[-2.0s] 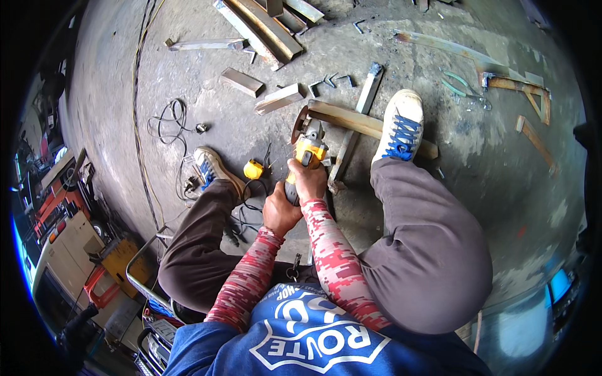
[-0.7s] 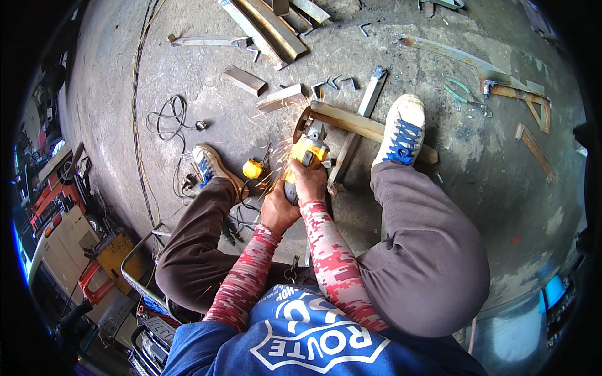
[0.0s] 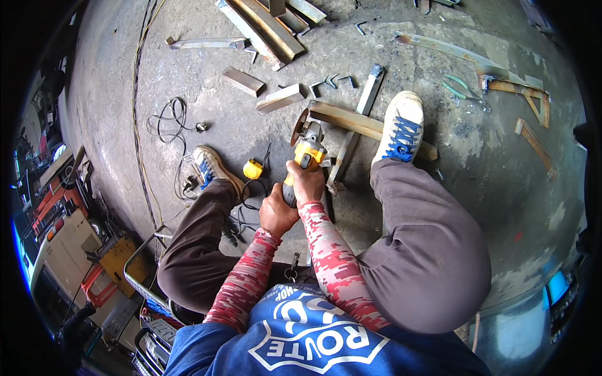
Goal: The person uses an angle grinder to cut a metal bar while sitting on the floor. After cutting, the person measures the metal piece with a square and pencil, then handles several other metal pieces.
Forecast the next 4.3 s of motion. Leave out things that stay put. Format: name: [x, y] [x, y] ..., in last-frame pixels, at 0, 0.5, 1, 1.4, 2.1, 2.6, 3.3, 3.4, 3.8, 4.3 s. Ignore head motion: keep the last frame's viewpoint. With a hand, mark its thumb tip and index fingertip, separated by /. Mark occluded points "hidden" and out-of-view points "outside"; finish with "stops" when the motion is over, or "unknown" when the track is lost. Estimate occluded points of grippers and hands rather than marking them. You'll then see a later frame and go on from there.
right hand: [289, 163]/[299, 162] [291, 157]/[297, 159] [293, 156]/[299, 159] [293, 154]/[300, 156] [293, 156]/[297, 158] [294, 151]/[300, 153] [293, 151]/[298, 155] [293, 152]/[298, 155] [293, 152]/[297, 157] [294, 157]/[296, 160]

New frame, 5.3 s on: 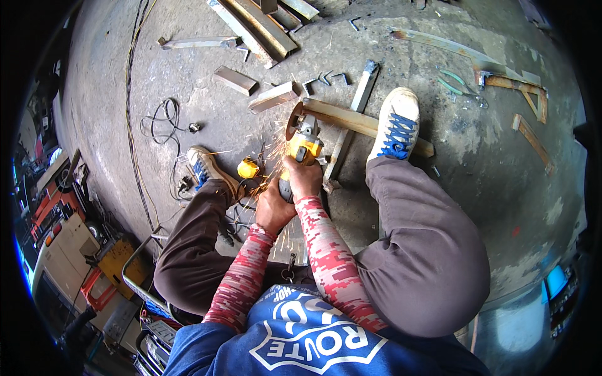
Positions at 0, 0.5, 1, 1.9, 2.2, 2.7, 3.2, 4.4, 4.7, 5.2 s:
yellow angle grinder: [302, 147] [302, 148] [304, 144] [303, 141] [303, 142] [303, 142] [303, 143] [300, 162] [302, 158] [303, 153]
left hand: [305, 198]/[278, 177] [305, 199]/[280, 186] [306, 196]/[280, 181] [308, 193]/[282, 181] [308, 193]/[281, 179] [307, 193]/[281, 179] [305, 195]/[278, 178] [303, 209]/[276, 194] [302, 206]/[279, 195] [302, 201]/[279, 189]
right hand: [288, 159]/[294, 160] [286, 158]/[292, 157] [288, 156]/[295, 155] [287, 149]/[292, 152] [287, 152]/[292, 151] [287, 153]/[292, 152] [286, 155]/[291, 155] [285, 169]/[291, 172] [286, 166]/[293, 170] [286, 160]/[296, 161]

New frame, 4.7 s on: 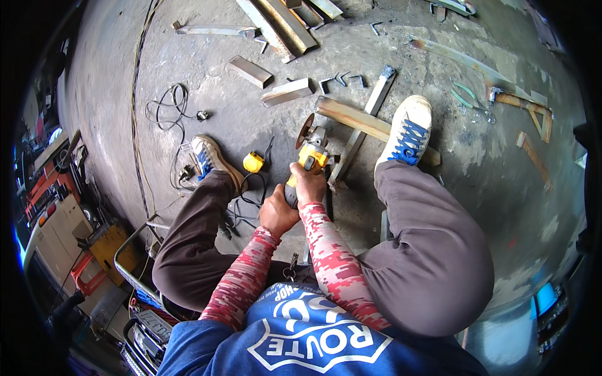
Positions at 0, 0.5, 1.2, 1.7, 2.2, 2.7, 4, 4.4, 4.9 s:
yellow angle grinder: [311, 156] [313, 151] [312, 146] [312, 145] [313, 145] [317, 138] stops
left hand: [308, 204]/[285, 191] [308, 199]/[286, 184] [310, 197]/[286, 180] [310, 195]/[287, 178] [312, 194]/[286, 179] [317, 190]/[290, 176] stops
right hand: [294, 163]/[301, 167] [296, 156]/[304, 159] [298, 153]/[303, 155] [297, 152]/[300, 155] [296, 152]/[301, 154] [300, 146]/[305, 147] stops

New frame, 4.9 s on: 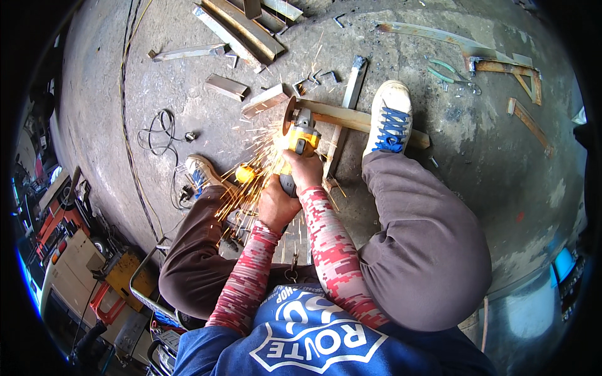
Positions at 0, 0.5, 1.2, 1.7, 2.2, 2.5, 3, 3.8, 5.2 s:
yellow angle grinder: [300, 140] [299, 139] [300, 140] [300, 142] [299, 144] [301, 141] [300, 146] [256, 183] [267, 185]
long rusty angle iron bar: [361, 120] [361, 120] [361, 120] [361, 120] [361, 120] [361, 120] [361, 120] [361, 120] [374, 124]
left hand: [308, 193]/[280, 182] [307, 191]/[279, 179] [308, 191]/[279, 179] [308, 192]/[280, 182] [305, 194]/[279, 185] [307, 191]/[281, 183] [305, 194]/[279, 186] [277, 205]/[259, 202] [293, 216]/[281, 207]
right hand: [285, 151]/[289, 152] [285, 151]/[289, 152] [284, 152]/[289, 153] [284, 154]/[290, 155] [284, 158]/[289, 157] [285, 153]/[291, 154] [283, 157]/[289, 155] [248, 210]/[253, 192] [396, 129]/[408, 112]

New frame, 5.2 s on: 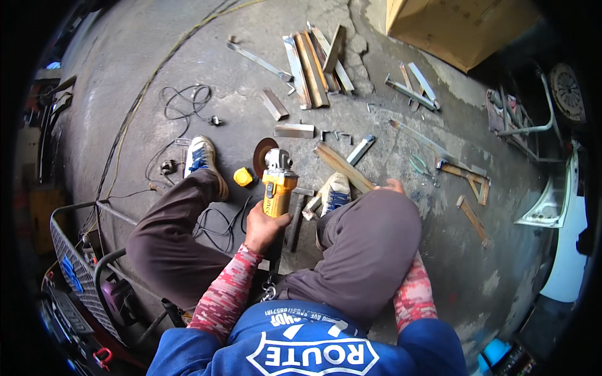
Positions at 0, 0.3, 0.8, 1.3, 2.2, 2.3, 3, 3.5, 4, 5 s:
yellow angle grinder: [277, 183] [275, 193] [289, 193] [302, 170] [301, 172] [302, 171] stops
long rusty angle iron bar: [361, 182] [354, 179] [352, 182] [349, 184] stops
left hand: [288, 216]/[276, 208] [282, 223]/[266, 216] [291, 218]/[276, 210] [297, 192]/[284, 180] [299, 193]/[286, 179] [300, 192]/[288, 178] [297, 192]/[282, 180] [299, 193]/[285, 181] [301, 192]/[286, 177] [300, 191]/[287, 176]
right hand: [378, 188]/[388, 181] [352, 184]/[363, 173] [344, 180]/[353, 178] [340, 177]/[352, 180] [337, 177]/[349, 180] stops

